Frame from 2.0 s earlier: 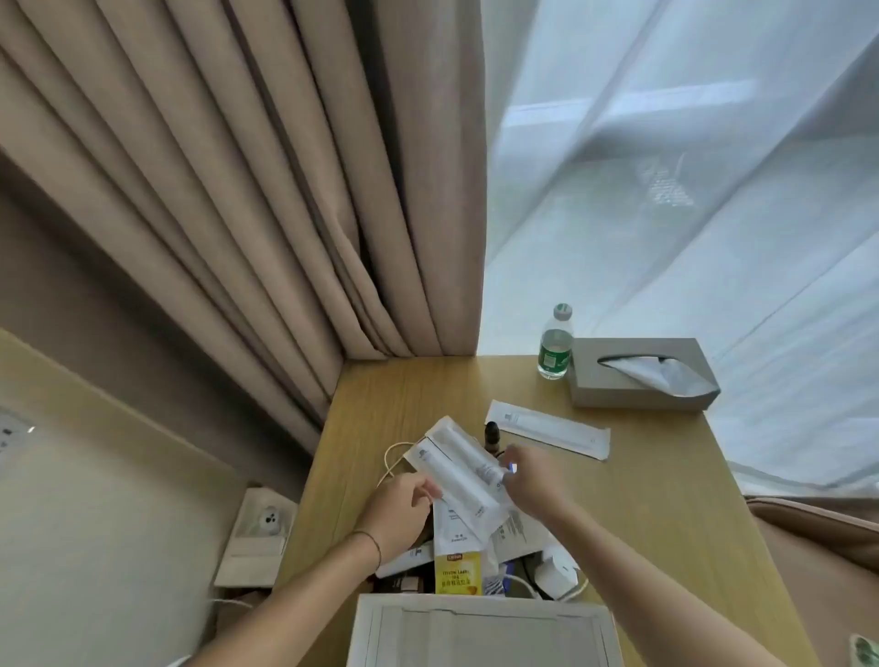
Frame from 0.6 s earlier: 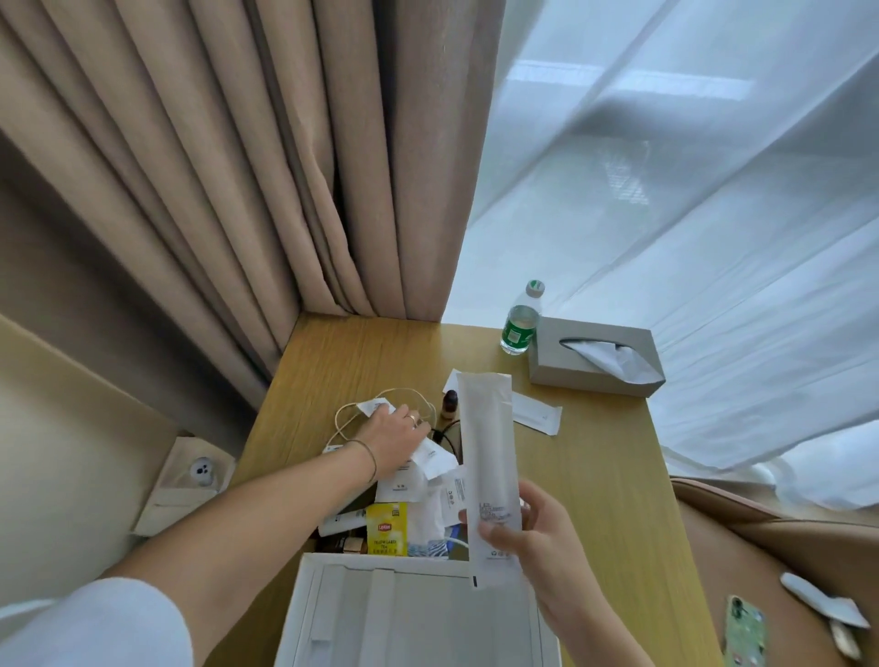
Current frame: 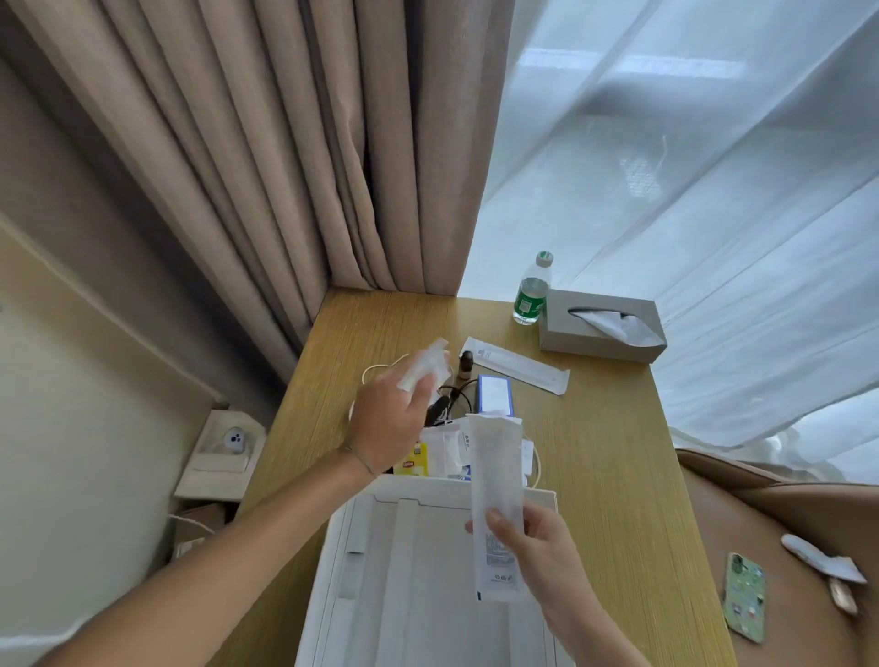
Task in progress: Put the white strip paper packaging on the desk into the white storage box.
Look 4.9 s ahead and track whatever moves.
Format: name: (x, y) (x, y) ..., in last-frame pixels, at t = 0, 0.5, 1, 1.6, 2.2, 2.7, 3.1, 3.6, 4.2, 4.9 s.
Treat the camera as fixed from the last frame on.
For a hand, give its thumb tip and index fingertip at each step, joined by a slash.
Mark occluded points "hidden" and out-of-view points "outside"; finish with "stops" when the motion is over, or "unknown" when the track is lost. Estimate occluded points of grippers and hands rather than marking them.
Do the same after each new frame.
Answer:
long white paper packet: (497, 506) (448, 576) (430, 592) (430, 580) (430, 568) stops
long white paper packet: (423, 371) (265, 466) (276, 527) (434, 581) (455, 590) (458, 569) stops
long white paper packet: (516, 366) (516, 366) (516, 366) (516, 366) (516, 366) (516, 366) (516, 366) (510, 364) (522, 336) (554, 431)
small white paper sachet: (480, 438) (480, 438) (480, 438) (480, 438) (480, 438) (480, 438) (480, 438) (480, 438) (480, 438) (497, 426)
left hand: (428, 372)/(432, 374) (287, 461)/(289, 432) (281, 511)/(282, 488) (440, 556)/(441, 539) (464, 575)/(453, 563) (464, 561)/(449, 568) (479, 466)/(494, 471) (460, 433)/(475, 433) (458, 428)/(471, 414) (490, 425)/(483, 423)
right hand: (488, 511)/(473, 520) (450, 571)/(438, 573) (431, 577)/(440, 598) (494, 555)/(482, 568) (528, 519)/(518, 531) (534, 420)/(525, 428) (530, 367)/(520, 368) (510, 373)/(519, 357) (526, 360)/(532, 363) (555, 411)/(545, 420)

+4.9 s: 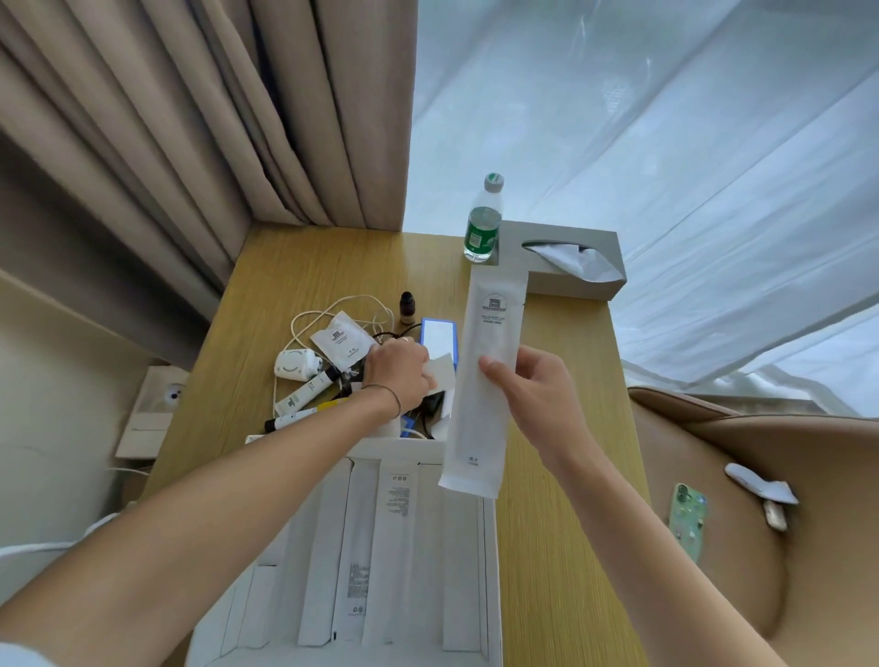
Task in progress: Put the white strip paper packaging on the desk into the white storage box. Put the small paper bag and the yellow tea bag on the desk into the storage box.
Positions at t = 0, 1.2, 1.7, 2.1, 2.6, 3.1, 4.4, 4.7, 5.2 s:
long white paper packet: (483, 382) (425, 553) stops
small white paper sachet: (434, 375) (309, 473) (322, 517) (357, 558) (375, 584) stops
pale sachet with patterned edge: (375, 401) (375, 401) (375, 401) (375, 401) (375, 401) (375, 401) (376, 360) (394, 368) (418, 387)
left hand: (427, 375)/(419, 373) (300, 464)/(303, 447) (306, 510)/(312, 485) (342, 559)/(347, 523) (359, 572)/(364, 549) (373, 517)/(387, 496) (300, 359)/(318, 361) (325, 342)/(364, 321) (340, 361)/(352, 327)
right hand: (485, 359)/(474, 369) (433, 528)/(425, 538) (412, 537)/(407, 539) (432, 520)/(438, 540) (408, 512)/(404, 520) (428, 418)/(418, 431) (376, 348)/(380, 346) (404, 365)/(404, 353) (425, 393)/(424, 378)

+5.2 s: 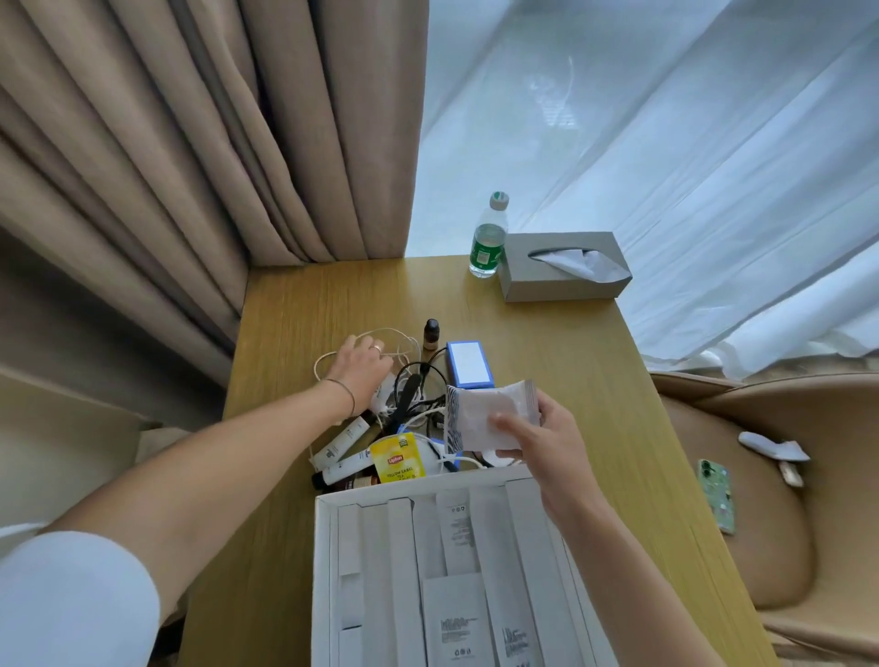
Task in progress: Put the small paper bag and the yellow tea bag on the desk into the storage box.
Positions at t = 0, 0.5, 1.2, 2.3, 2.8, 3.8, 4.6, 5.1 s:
pale sachet with patterned edge: (489, 418) (481, 510) (444, 540) stops
small white sachet with logo: (385, 391) (372, 370) (370, 554) (508, 635) (505, 624) stops
yellow tea bag: (397, 458) (397, 458) (397, 458) (397, 458) (397, 458) (392, 462) (435, 463) (462, 577)
left hand: (375, 398)/(381, 362) (365, 354)/(376, 359) (363, 531)/(365, 520) (498, 601)/(501, 568) (512, 574)/(522, 547) (319, 437)/(334, 428) (328, 422)/(337, 396) (357, 427)/(331, 392)
right hand: (494, 422)/(493, 407) (490, 531)/(486, 484) (452, 535)/(456, 538) (527, 529)/(528, 553) (526, 442)/(524, 459) (402, 446)/(402, 448) (425, 472)/(428, 425) (460, 588)/(455, 570)

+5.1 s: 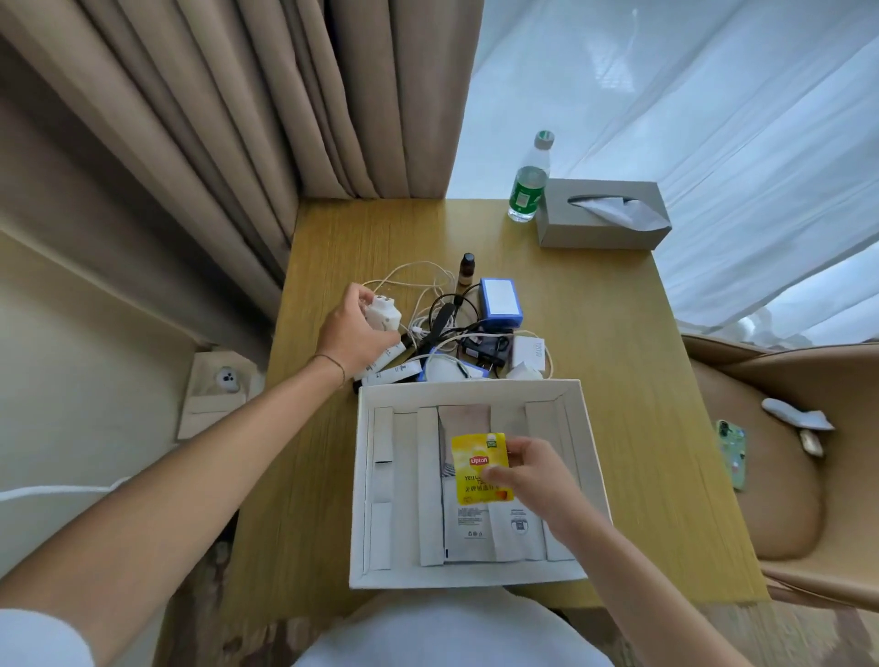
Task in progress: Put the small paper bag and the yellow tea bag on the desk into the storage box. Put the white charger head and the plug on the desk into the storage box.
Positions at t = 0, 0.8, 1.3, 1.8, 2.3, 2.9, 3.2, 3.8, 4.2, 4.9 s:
yellow tea bag: (481, 468) (465, 532) stops
round white plug adapter: (382, 316) (440, 437) (492, 445) (517, 432) (513, 442) stops
white charger head: hidden hidden hidden hidden hidden (520, 373) (518, 372) (612, 341) (611, 360) (564, 407)
white charger head: (527, 355) (527, 355) (527, 355) (527, 355) (527, 355) (527, 355) (527, 355) (527, 355) (538, 363) (530, 313)
left hand: (397, 336)/(375, 303) (468, 448)/(448, 415) (504, 457)/(499, 430) (527, 447)/(510, 430) (521, 429)/(535, 413) (476, 352)/(492, 347) (477, 351)/(493, 348) (525, 347)/(543, 337) (529, 365)/(537, 349) (543, 335)/(532, 296)
right hand: (480, 473)/(476, 458) (478, 524)/(489, 514) (511, 491)/(526, 510) (534, 491)/(544, 512) (554, 398)/(558, 422) (536, 376)/(540, 360) (540, 372)/(531, 362) (618, 339)/(624, 334) (622, 357)/(623, 352) (560, 389)/(544, 387)

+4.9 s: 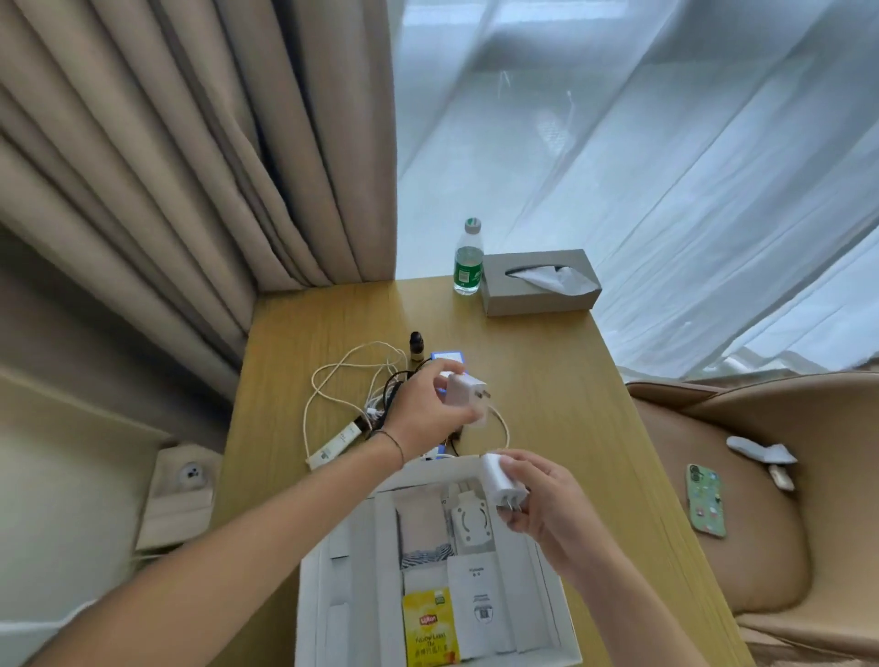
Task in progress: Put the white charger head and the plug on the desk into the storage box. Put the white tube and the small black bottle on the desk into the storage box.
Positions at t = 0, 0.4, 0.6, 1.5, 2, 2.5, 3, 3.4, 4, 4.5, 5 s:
white charger head: (503, 483) (387, 521) (369, 522) (362, 509) stops
white charger head: (466, 391) (331, 463) (296, 504) (374, 568) (367, 564) (360, 560) stops
white tube with black cap: (352, 458) (352, 458) (352, 458) (352, 458) (352, 458) (352, 458) (352, 458) (332, 470) (367, 404) (377, 469) (397, 586)
white tube with black cap: (336, 443) (336, 443) (336, 443) (336, 443) (336, 443) (336, 443) (336, 443) (336, 443) (346, 434) (335, 414) (297, 432)
left hand: (479, 411)/(466, 374) (341, 472)/(321, 442) (311, 514)/(284, 476) (350, 587)/(376, 543) (344, 569)/(367, 516) (325, 467)/(335, 441) (295, 445)/(301, 427) (289, 447)/(297, 434) (346, 445)/(341, 424) (335, 427)/(331, 412) (312, 438)/(298, 424)
right hand: (495, 466)/(480, 465) (385, 546)/(380, 517) (357, 544)/(374, 502) (410, 536)/(401, 521) (415, 527)/(401, 516) (371, 428)/(356, 432) (352, 452)/(338, 448) (346, 463)/(344, 451) (353, 395)/(356, 400) (364, 475)/(359, 467) (372, 600)/(375, 591)

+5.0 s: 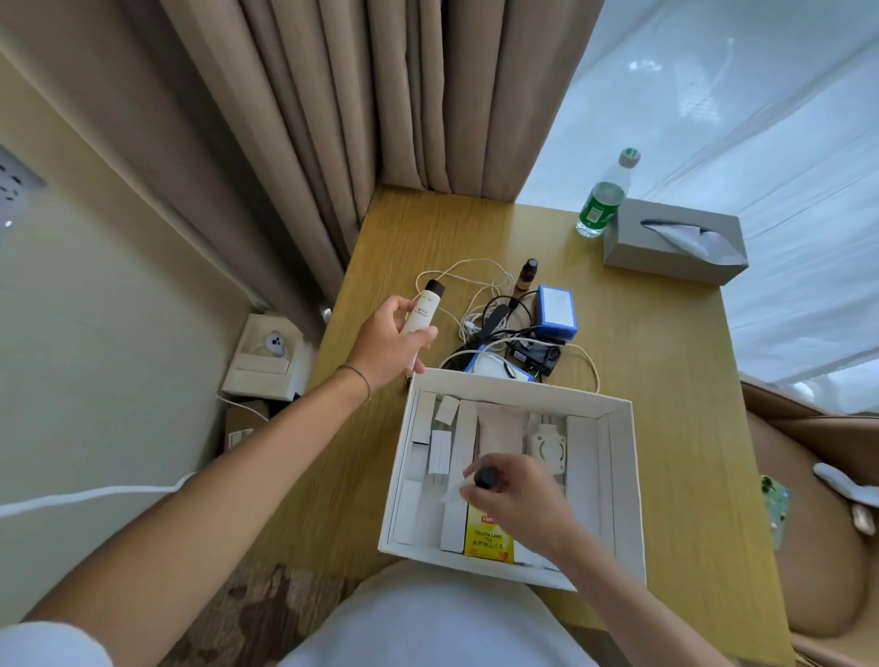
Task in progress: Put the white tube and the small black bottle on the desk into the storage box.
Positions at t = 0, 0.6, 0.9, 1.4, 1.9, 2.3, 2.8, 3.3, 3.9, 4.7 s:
white tube with black cap: (482, 480) (451, 506) (440, 517) (430, 508) (431, 510) (452, 491) (448, 498) stops
white tube with black cap: (420, 318) (373, 383) (364, 404) (400, 445) (416, 464) (416, 468) (430, 473) (445, 479) (461, 523) (458, 510)
left hand: (433, 327)/(420, 312) (387, 389)/(374, 366) (378, 407)/(364, 384) (403, 439)/(403, 417) (414, 457)/(419, 437) (414, 457)/(417, 438) (431, 471)/(427, 442) (441, 474)/(440, 445) (443, 451)/(450, 447) (471, 366)/(482, 369)
right hand: (461, 483)/(461, 478) (445, 514)/(452, 513) (428, 539)/(448, 515) (419, 545)/(459, 531) (424, 536)/(431, 503) (440, 506)/(437, 490) (463, 474)/(468, 478) (465, 441)/(457, 457) (473, 491)/(473, 500) (506, 383)/(496, 385)

